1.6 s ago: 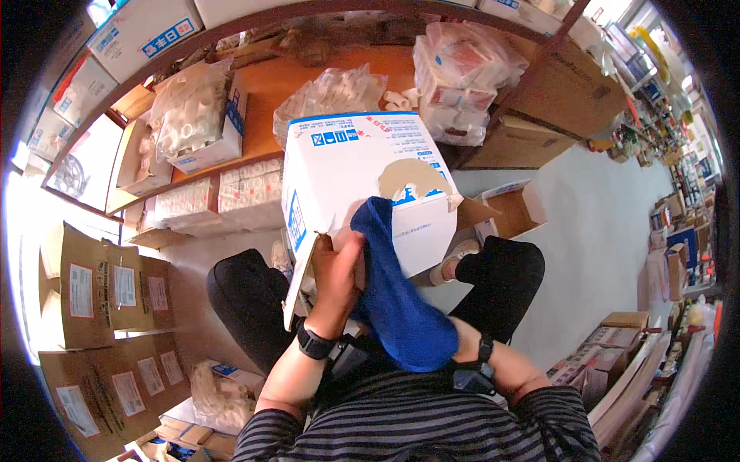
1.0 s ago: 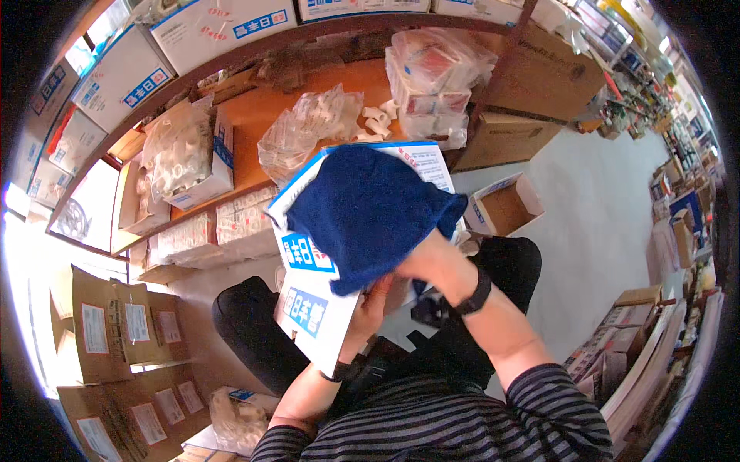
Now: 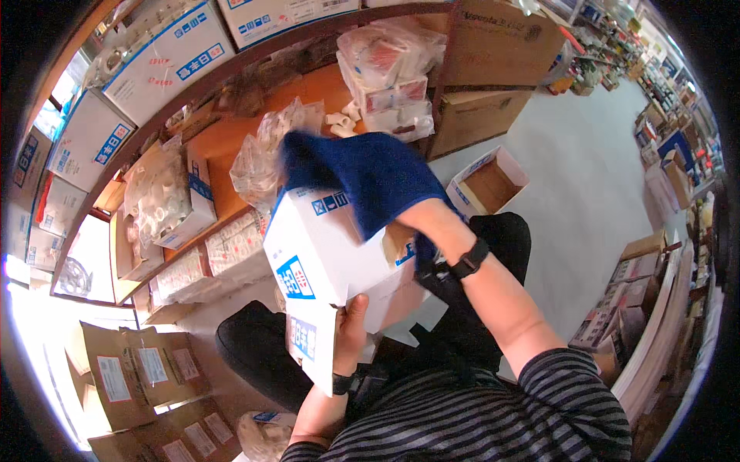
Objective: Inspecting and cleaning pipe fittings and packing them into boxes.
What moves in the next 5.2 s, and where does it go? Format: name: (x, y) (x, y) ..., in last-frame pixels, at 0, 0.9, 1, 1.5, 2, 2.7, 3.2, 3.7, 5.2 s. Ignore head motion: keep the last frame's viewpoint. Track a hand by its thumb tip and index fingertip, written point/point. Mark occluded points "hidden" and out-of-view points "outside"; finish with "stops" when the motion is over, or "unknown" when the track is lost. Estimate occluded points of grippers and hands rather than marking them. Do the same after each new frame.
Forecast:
white cardboard box with blue print: (343, 254) (334, 244) (342, 226) (328, 251) (328, 246) (306, 229) (291, 242) (304, 249) (331, 255)
blue cloth: (372, 176) (365, 227) (347, 255) (359, 225) (368, 194) (407, 305) (406, 274) (414, 288) (325, 264)
left hand: (361, 295)/(349, 275) (324, 300)/(319, 276) (349, 295)/(337, 275) (289, 301)/(312, 265) (292, 303)/(302, 265) (217, 247)/(240, 216) (204, 261)/(208, 234) (205, 244)/(229, 223) (261, 264)/(302, 264)
right hand: (350, 185)/(348, 166) (335, 263)/(319, 227) (327, 308)/(306, 281) (318, 256)/(311, 215) (332, 195)/(315, 165) (406, 319)/(405, 304) (407, 283)/(407, 279) (413, 285)/(411, 286) (322, 267)/(296, 243)

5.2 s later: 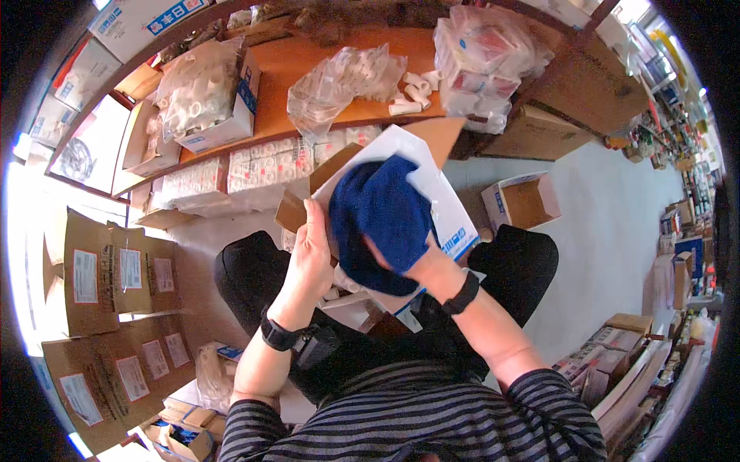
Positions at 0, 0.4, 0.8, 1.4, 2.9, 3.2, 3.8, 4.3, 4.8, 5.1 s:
white cardboard box with blue print: (387, 214) (399, 212) (393, 214) (405, 218) (392, 224) (381, 223) (376, 224) stops
blue cloth: (379, 222) (405, 184) (427, 196) (386, 265) (400, 232) (427, 213) (458, 235) (446, 240) (443, 222) (381, 295)
left hand: (309, 197)/(347, 213) (299, 204)/(349, 203) (334, 213)/(361, 210) (295, 201)/(351, 209) (326, 227)/(329, 208) (331, 222)/(336, 210) (312, 220)/(321, 209) (309, 220)/(321, 209) (305, 220)/(317, 209) (305, 219)/(316, 214)
right hand: (372, 223)/(358, 188) (350, 270)/(343, 228) (428, 145)/(430, 122) (344, 273)/(328, 237) (366, 227)/(361, 201) (408, 186)/(402, 178) (436, 220)/(430, 209) (428, 236)/(424, 224) (434, 220)/(430, 207) (376, 290)/(368, 276)

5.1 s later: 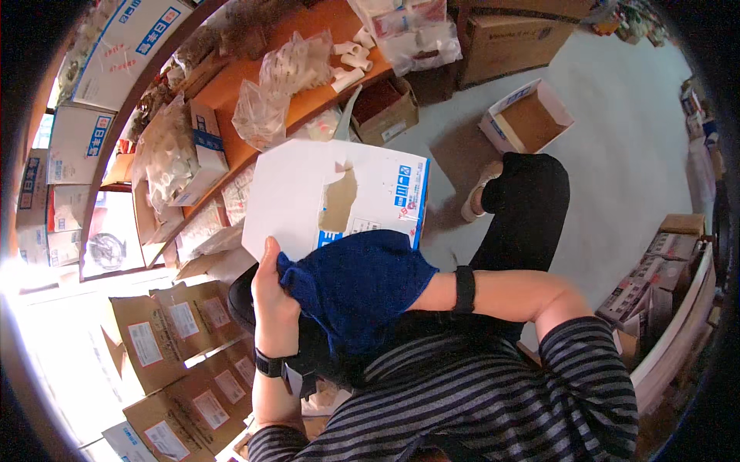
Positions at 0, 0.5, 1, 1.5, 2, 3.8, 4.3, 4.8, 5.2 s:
white cardboard box with blue print: (338, 210) (322, 236) (339, 235) (321, 238) (315, 221) (354, 231) (351, 225) (342, 228) (348, 223)
blue cloth: (356, 286) (449, 182) (463, 181) (473, 167) (446, 194) (468, 199) (423, 219) (308, 170) (310, 241)
left hand: (269, 238)/(282, 228) (262, 293)/(261, 272) (346, 338)/(371, 321) (339, 343)/(353, 326) (325, 320)/(324, 298) (297, 269)/(304, 263) (303, 260)/(310, 255) (293, 260)/(292, 247) (298, 259)/(312, 249)
right hand: (348, 284)/(339, 271) (465, 185)/(456, 158) (454, 159)/(437, 148) (455, 170)/(437, 134) (428, 182)/(417, 160) (463, 193)/(457, 191) (422, 203)/(401, 183) (316, 247)/(306, 239) (319, 259)/(316, 253)

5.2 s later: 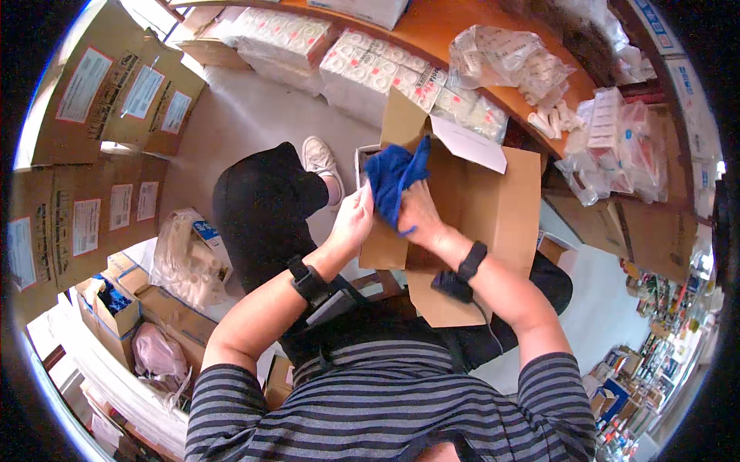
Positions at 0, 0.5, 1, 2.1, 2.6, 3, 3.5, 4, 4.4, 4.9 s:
white cardboard box with blue print: (451, 214) (456, 207) (462, 218) (462, 220) (462, 215) (459, 229) (457, 212) (432, 199) (429, 207) (437, 204)
blue cloth: (393, 179) (397, 191) (418, 159) (398, 251) (418, 206) (396, 267) (394, 235) (414, 274) (480, 252) (441, 240)
left hand: (370, 182)/(383, 185) (373, 182)/(376, 188) (399, 202)/(398, 195) (382, 182)/(392, 196) (383, 176)/(409, 180) (417, 194)/(398, 172) (382, 182)/(404, 190) (360, 176)/(350, 158) (439, 221)/(436, 192) (463, 252)/(468, 236)
right hand: (385, 203)/(382, 192) (387, 209)/(382, 187) (414, 161)/(407, 141) (386, 297)/(377, 289) (407, 213)/(409, 188) (380, 311)/(383, 308) (384, 239)/(391, 206) (435, 262)/(423, 252) (521, 231)/(490, 216) (467, 259)/(466, 237)

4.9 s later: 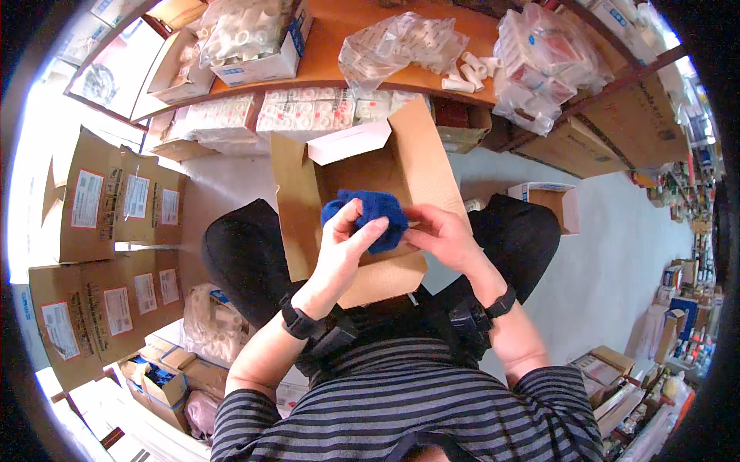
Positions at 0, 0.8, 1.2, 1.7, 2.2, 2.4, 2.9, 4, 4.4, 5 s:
white cardboard box with blue print: (364, 196) (364, 196) (364, 196) (364, 196) (371, 191) (371, 193) (371, 183) (364, 186) (362, 189) (364, 196)
blue cloth: (368, 219) (361, 215) (398, 211) (302, 223) (431, 227) (411, 193) (416, 148) (410, 219) (423, 220) (381, 186)
left hand: (379, 219)/(381, 205) (325, 207)/(343, 191) (319, 202)/(353, 194) (360, 258)/(363, 215) (451, 244)/(455, 231) (426, 187)/(427, 183) (431, 143)/(432, 142) (426, 227)/(429, 225) (437, 238)/(443, 230) (355, 163)/(387, 153)
right hand: (408, 229)/(403, 211) (402, 217)/(400, 202) (464, 170)/(433, 145) (476, 161)/(475, 150) (448, 234)/(438, 211) (448, 240)/(442, 227) (439, 239)/(437, 229) (437, 196)/(427, 205) (439, 190)/(423, 199) (444, 193)/(439, 199)

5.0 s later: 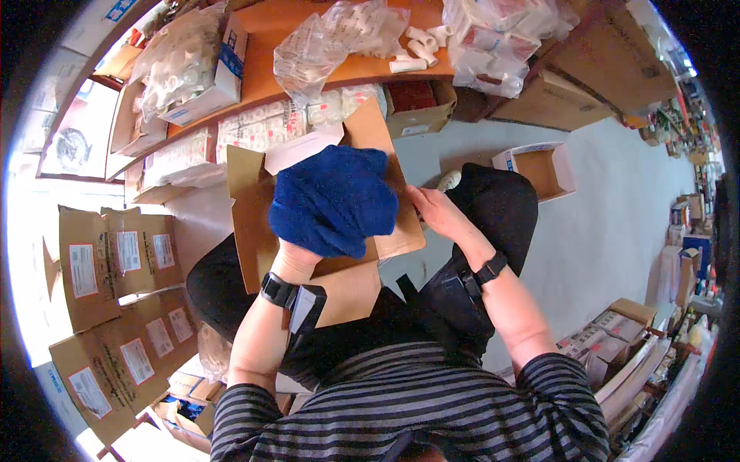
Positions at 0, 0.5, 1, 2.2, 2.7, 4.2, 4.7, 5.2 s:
white cardboard box with blue print: (321, 214) (307, 206) (314, 218) (298, 217) (302, 215) (315, 203) (371, 203) (380, 206)
blue cloth: (333, 202) (403, 274) (483, 205) (385, 232) (361, 242) (366, 248) (430, 134) (460, 112)
left hand: (300, 185)/(331, 165) (393, 301)/(405, 248) (329, 313)/(340, 280) (308, 255)/(306, 191) (322, 237)/(306, 222) (316, 191)/(359, 188) (401, 235)/(389, 194) (416, 262)/(398, 209)
right hand: (410, 187)/(409, 193) (409, 245)/(394, 235) (506, 181)/(479, 180) (368, 242)/(364, 237) (355, 254)/(346, 246) (353, 269)/(342, 242) (424, 114)/(398, 108) (457, 89)/(444, 67)

